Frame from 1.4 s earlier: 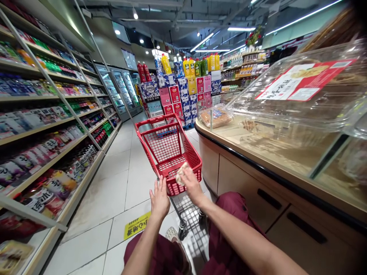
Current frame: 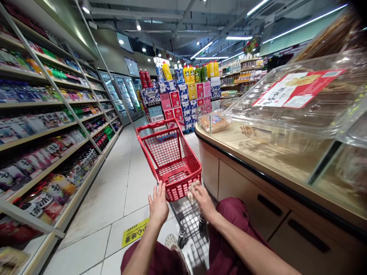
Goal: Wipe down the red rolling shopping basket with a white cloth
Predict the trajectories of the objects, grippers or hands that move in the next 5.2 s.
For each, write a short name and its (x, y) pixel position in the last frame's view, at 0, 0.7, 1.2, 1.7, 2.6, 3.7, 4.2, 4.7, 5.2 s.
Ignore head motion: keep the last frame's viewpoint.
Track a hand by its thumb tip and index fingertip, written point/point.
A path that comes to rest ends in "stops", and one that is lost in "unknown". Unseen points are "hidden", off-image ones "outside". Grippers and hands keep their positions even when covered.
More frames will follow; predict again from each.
white cloth: (193, 190) (199, 183) (198, 188) (194, 180) (175, 183) (198, 173) (191, 174) (183, 174) (185, 174)
right hand: (197, 193)/(189, 187) (201, 185)/(193, 182) (202, 186)/(195, 182) (200, 187)/(192, 179) (180, 197)/(172, 192) (204, 183)/(196, 175) (196, 176)/(188, 171) (186, 177)/(181, 172) unknown

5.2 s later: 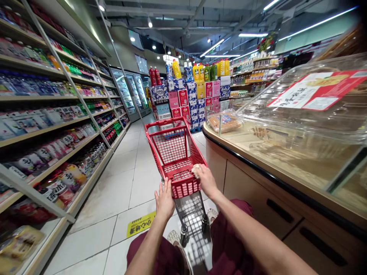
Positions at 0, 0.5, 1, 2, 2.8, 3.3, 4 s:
white cloth: (192, 172) (194, 172) (196, 169) (176, 178) (182, 176) (178, 179) (197, 169)

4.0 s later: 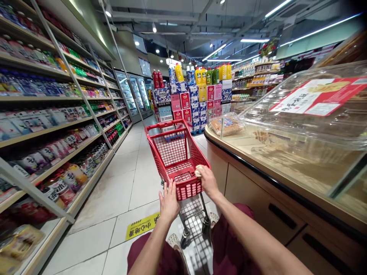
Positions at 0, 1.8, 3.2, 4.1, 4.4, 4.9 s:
white cloth: (198, 171) (203, 168) hidden (201, 169) (179, 177) (180, 174)
left hand: (172, 205)/(175, 182) (172, 205)/(175, 182) (173, 204)/(175, 182) (172, 205)/(175, 182) (170, 203)/(173, 183) (169, 191)/(173, 179)

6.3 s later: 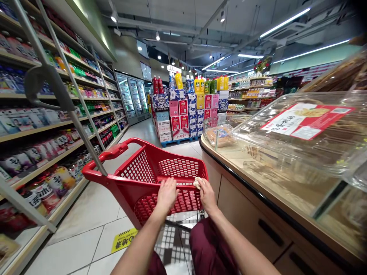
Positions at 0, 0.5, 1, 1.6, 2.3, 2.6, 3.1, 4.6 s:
red rolling shopping basket: (161, 183) (153, 194) (155, 195) (155, 194) (159, 194) (157, 195) (157, 196) (156, 192)
white cloth: (197, 183) (185, 184) (172, 185) (169, 189) (163, 194) (140, 195) (152, 195) (195, 185)
left hand: (174, 189)/(173, 183) (156, 204)/(155, 187) (158, 209)/(160, 192) (159, 200)/(161, 185) (150, 198)/(156, 187) (133, 201)/(139, 188) (143, 202)/(147, 189) (165, 211)/(162, 191)

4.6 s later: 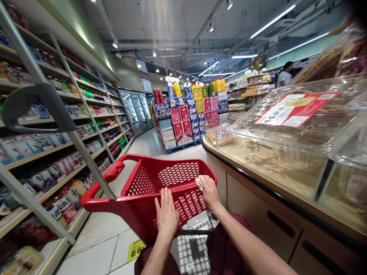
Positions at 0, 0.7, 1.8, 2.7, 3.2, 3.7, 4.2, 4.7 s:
white cloth: (200, 183) (186, 187) (181, 189) (151, 198) (157, 197) (167, 195) (180, 191) (195, 186)
left hand: (173, 209)/(169, 191) (173, 208)/(169, 191) (151, 214)/(151, 194) (125, 219)/(126, 199) (132, 220)/(132, 199) (153, 212)/(152, 193) (168, 208)/(169, 191) (173, 208)/(173, 191)
right hand: (201, 188)/(195, 179) (193, 191)/(187, 184) (183, 193)/(177, 186) (151, 202)/(146, 194) (157, 200)/(152, 193) (174, 196)/(168, 190) (188, 193)/(181, 186) (202, 188)/(195, 181)

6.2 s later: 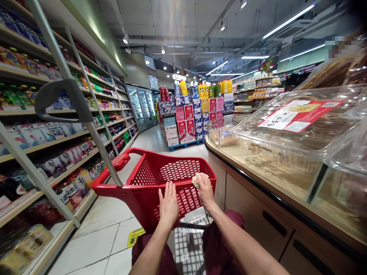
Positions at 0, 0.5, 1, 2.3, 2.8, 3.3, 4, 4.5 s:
white cloth: (196, 181) (187, 184) (178, 186) (144, 190) (131, 188) (154, 187) (185, 185) (194, 182)
left hand: (174, 201)/(175, 184) (168, 201)/(169, 185) (164, 203)/(165, 186) (129, 204)/(134, 187) (122, 204)/(123, 185) (138, 198)/(140, 182) (157, 201)/(159, 184) (166, 201)/(167, 185)
right hand: (199, 185)/(193, 177) (194, 186)/(188, 178) (186, 188)/(180, 181) (150, 191)/(146, 184) (131, 191)/(128, 184) (157, 187)/(153, 182) (191, 186)/(185, 180) (202, 186)/(195, 179)

